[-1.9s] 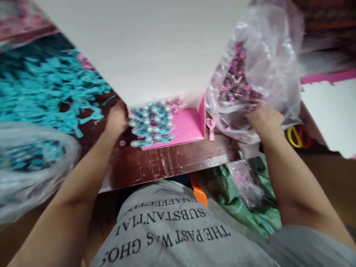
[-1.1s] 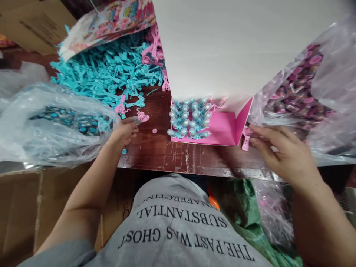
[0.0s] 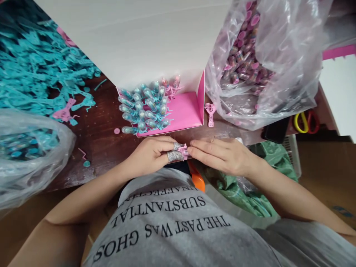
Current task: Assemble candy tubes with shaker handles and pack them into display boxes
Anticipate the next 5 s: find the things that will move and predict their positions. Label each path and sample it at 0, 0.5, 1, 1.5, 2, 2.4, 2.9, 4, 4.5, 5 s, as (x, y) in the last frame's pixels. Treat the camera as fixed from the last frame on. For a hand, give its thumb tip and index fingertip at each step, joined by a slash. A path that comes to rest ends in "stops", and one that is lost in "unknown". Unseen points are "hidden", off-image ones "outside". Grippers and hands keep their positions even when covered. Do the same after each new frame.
pink shaker handles: (182, 151) (192, 146) (199, 141) (199, 125) (200, 128) (206, 80) (187, 85) (188, 88) stops
clear candy tube with pink cap: (189, 151) (199, 145) (209, 133) (207, 115) (219, 122) (222, 74) (189, 80) (198, 80) stops
clear candy tube with pink cap: hidden hidden hidden (218, 130) (216, 132) (175, 81) (175, 81) (186, 84) stops
left hand: (180, 153)/(182, 160) (183, 145)/(194, 142) (207, 148)/(200, 146) (207, 132)/(202, 133) (199, 134)/(189, 141) (176, 88)/(173, 81) (160, 90)/(167, 91) unknown
right hand: (204, 155)/(187, 153) (203, 146)/(199, 148) (226, 74)/(235, 72) (216, 137)/(214, 125) (222, 134)/(209, 135) (204, 90)/(201, 79) (190, 88)/(189, 82) (239, 83)/(244, 71) outside/(238, 11) (233, 79)/(230, 73)

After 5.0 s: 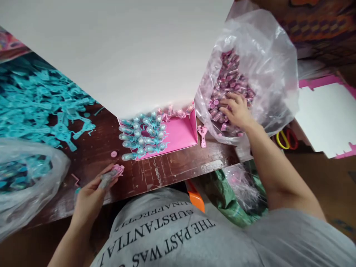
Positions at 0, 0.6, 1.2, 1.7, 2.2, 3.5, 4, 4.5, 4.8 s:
pink shaker handles: hidden (176, 173) (182, 165) (185, 168) (183, 164) (182, 163) (199, 127) (172, 123) (179, 122)
clear candy tube with pink cap: hidden (192, 160) (192, 161) (190, 154) (185, 153) (198, 153) (221, 122) (182, 119) (187, 118)
clear candy tube with pink cap: hidden hidden hidden hidden (207, 162) (197, 164) hidden hidden hidden
right hand: (221, 106)/(218, 100) (189, 165)/(188, 157) (187, 165)/(189, 162) (217, 124)/(220, 120) (208, 165)/(207, 153) (201, 161)/(197, 162) (197, 141)/(195, 120) (173, 129)/(177, 123) (184, 124)/(174, 118)

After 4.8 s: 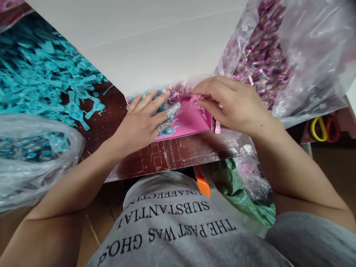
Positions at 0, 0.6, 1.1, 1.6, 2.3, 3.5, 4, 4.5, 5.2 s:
pink shaker handles: (192, 100) (193, 97) (177, 99) (179, 99) (183, 99) (178, 101) (178, 101) (178, 101) hidden
pink shaker handles: (217, 127) (217, 127) (217, 127) (217, 127) (217, 127) (215, 140) (225, 147) (220, 145) (210, 134)
clear candy tube with pink cap: (201, 96) (207, 90) hidden hidden (184, 88) (176, 97) (176, 97) (176, 97) hidden
clear candy tube with pink cap: hidden hidden hidden hidden hidden (239, 140) (236, 143) (227, 144) (213, 121)
left hand: (165, 122)/(168, 114) (161, 118)/(172, 109) (162, 116)/(170, 106) (163, 109)/(168, 106) (167, 100)/(171, 107) (198, 149)/(208, 138) (215, 149)/(221, 149) (208, 145)/(216, 144) (219, 139)/(211, 137)
right hand: (199, 101)/(187, 94) (193, 104)/(192, 85) (182, 104)/(175, 94) (178, 98)/(170, 95) (182, 95)/(178, 96) (239, 146)/(240, 135) (237, 148)/(238, 136) (227, 149)/(224, 143) (234, 127)/(230, 118)

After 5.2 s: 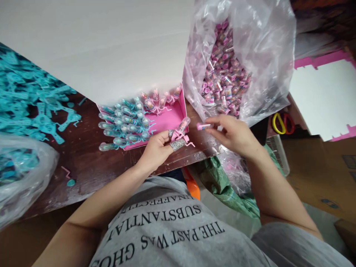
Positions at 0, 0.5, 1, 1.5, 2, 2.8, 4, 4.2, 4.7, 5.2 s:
pink shaker handles: (180, 136) (183, 142) (190, 151) (175, 101) (168, 104) (178, 94) (171, 105) stops
clear candy tube with pink cap: (184, 125) (193, 133) (196, 137) (177, 95) (171, 96) hidden hidden hidden hidden hidden
clear candy tube with pink cap: (205, 126) (196, 143) (207, 155) hidden hidden hidden hidden hidden hidden hidden
left hand: (190, 141)/(185, 140) (187, 145)/(187, 143) (190, 154)/(191, 144) (145, 117)/(153, 110) (145, 114)/(153, 109) (159, 99)/(165, 99) (52, 58)/(40, 42) (39, 46)/(34, 29) (63, 103)/(67, 88) (57, 153)/(67, 136)
right hand: (205, 128)/(201, 120) (196, 146)/(195, 145) (204, 158)/(189, 150) (167, 108)/(175, 102) (165, 106)/(173, 99) (181, 97)/(176, 91) (207, 100)/(211, 103) (205, 100)/(210, 103) (204, 106)/(207, 105) unknown

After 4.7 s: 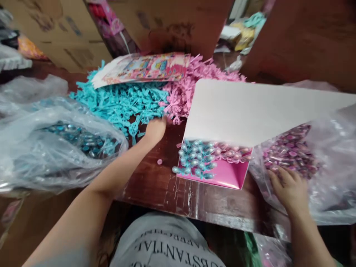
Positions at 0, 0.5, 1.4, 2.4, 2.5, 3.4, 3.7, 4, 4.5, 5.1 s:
pink shaker handles: hidden (168, 152) (231, 209) (236, 198) (235, 197) (231, 195) (228, 199) (240, 216) (232, 164) (224, 158)
clear candy tube with pink cap: hidden hidden (248, 212) (243, 194) (242, 190) (244, 189) (238, 194) (244, 206) (237, 166) hidden
clear candy tube with pink cap: hidden hidden hidden hidden hidden (252, 211) (248, 214) (259, 230) hidden hidden
left hand: (161, 121)/(165, 113) (160, 158)/(169, 149) (228, 205)/(227, 210) (243, 209)/(235, 198) (243, 208)/(235, 197) (235, 203)/(228, 199) (231, 207)/(225, 199) (234, 217)/(230, 220) (165, 149)/(162, 144) (163, 142)/(165, 139)

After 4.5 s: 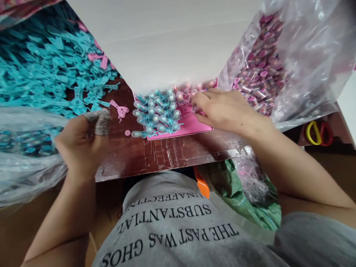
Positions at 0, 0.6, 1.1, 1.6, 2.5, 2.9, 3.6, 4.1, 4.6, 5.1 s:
pink shaker handles: (192, 108) (180, 104) (183, 107) (190, 109) (190, 109) (190, 109) (190, 109) (190, 109) (190, 109) hidden
pink shaker handles: (121, 111) (123, 111) (96, 101) (133, 142) (203, 152) (204, 147) (202, 143) (207, 148) (214, 146) (230, 118)
clear candy tube with pink cap: (198, 109) hidden hidden (183, 108) (183, 108) (183, 108) (183, 108) (183, 108) (183, 108) hidden
clear candy tube with pink cap: hidden hidden hidden hidden (213, 149) (212, 147) (209, 132) (222, 143) (219, 130) (261, 114)
clear candy tube with pink cap: hidden hidden hidden hidden hidden hidden (223, 141) (221, 152) (227, 145) hidden
left hand: (108, 120)/(104, 114) (119, 114)/(121, 110) (97, 111)/(94, 98) (132, 145)/(128, 132) (203, 150)/(205, 153) (196, 147)/(201, 147) (212, 147)/(206, 144) (207, 150)/(203, 153) (213, 147)/(209, 140) (195, 127)/(187, 126)
right hand: (193, 111)/(190, 105) (184, 103)/(181, 103) (184, 106)/(189, 104) (210, 100)/(210, 83) (214, 154)/(209, 148) (216, 138)/(212, 144) (225, 146)/(214, 134) (225, 142)/(225, 158) (230, 152)/(217, 141) (231, 127)/(225, 114)

